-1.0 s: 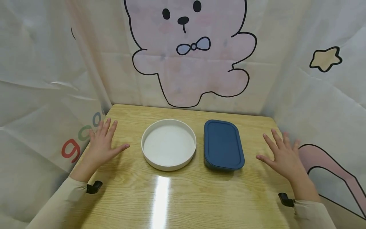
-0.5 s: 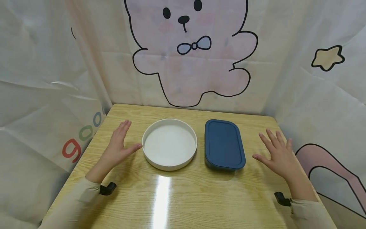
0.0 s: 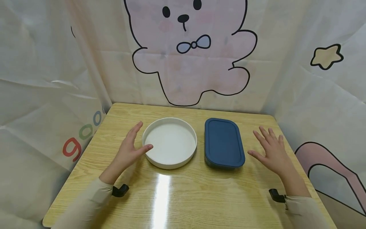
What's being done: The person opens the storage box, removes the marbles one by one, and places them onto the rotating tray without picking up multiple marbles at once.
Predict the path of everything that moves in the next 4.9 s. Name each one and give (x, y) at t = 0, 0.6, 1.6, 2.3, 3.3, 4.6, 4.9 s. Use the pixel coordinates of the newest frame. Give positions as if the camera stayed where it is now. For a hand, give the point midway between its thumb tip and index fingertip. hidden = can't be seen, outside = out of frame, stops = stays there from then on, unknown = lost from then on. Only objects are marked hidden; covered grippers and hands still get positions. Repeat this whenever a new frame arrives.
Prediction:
left hand: (149, 135) (168, 139) (210, 159) (214, 156) (212, 152) stops
right hand: (254, 143) (247, 143) (238, 145) (232, 150) (222, 159) (223, 164) (223, 165)

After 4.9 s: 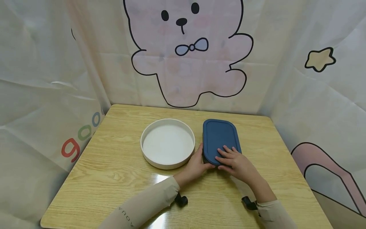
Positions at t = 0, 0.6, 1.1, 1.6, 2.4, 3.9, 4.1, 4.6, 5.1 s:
dark blue box lid: (221, 142) (222, 141) (224, 137) (228, 131) (236, 122) (266, 131) (268, 134) (266, 141) (264, 144)
right hand: (220, 165) (223, 161) (228, 155) (237, 145) (252, 130) (295, 139) (297, 145) (292, 152) unknown

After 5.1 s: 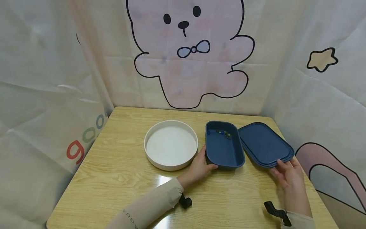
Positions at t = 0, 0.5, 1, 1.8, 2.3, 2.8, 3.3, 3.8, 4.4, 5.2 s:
dark blue box lid: (267, 145) (265, 149) (263, 150) (263, 151) (260, 152) stops
left hand: (215, 154) (216, 154) (215, 154) (214, 155) (215, 153) (216, 148) (219, 146) (214, 142) (194, 136) (162, 134)

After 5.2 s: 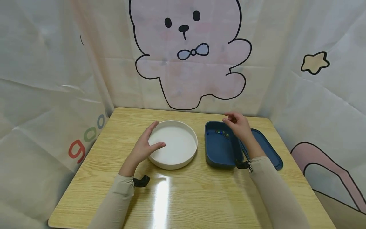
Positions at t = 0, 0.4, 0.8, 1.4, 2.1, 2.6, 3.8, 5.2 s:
blue marble: (208, 132) (208, 132) (208, 132) (208, 132) (208, 132) (208, 133) (208, 125) (177, 121)
left hand: (163, 133) (153, 134) (149, 139) (149, 144) (151, 146) unknown
right hand: (226, 118) (217, 119) (214, 121) (212, 126) (211, 132) (210, 133) (211, 124) (181, 120)

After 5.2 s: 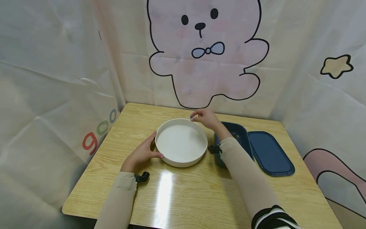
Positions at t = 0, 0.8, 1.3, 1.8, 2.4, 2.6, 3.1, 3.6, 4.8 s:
blue marble: (191, 120) (177, 124) (174, 130) (180, 133) stops
right hand: (193, 119) (178, 125) (175, 130) (178, 127) (194, 119) (202, 117) (217, 118) (225, 122) (230, 132)

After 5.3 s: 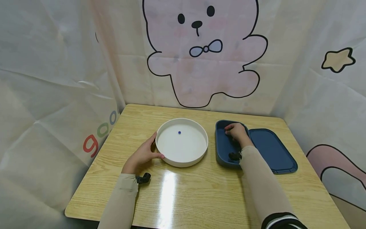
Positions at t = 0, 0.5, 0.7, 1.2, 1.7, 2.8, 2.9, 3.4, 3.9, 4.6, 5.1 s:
red marble: (226, 131) (223, 125) (222, 123) (218, 119) (211, 116) (190, 117) (188, 116) (179, 120) (177, 125) (175, 130) (175, 132)
right hand: (228, 131) (225, 125) (224, 123) (220, 118) (213, 115) (192, 115) (190, 116) (181, 120) (179, 125) (176, 130) (176, 126)

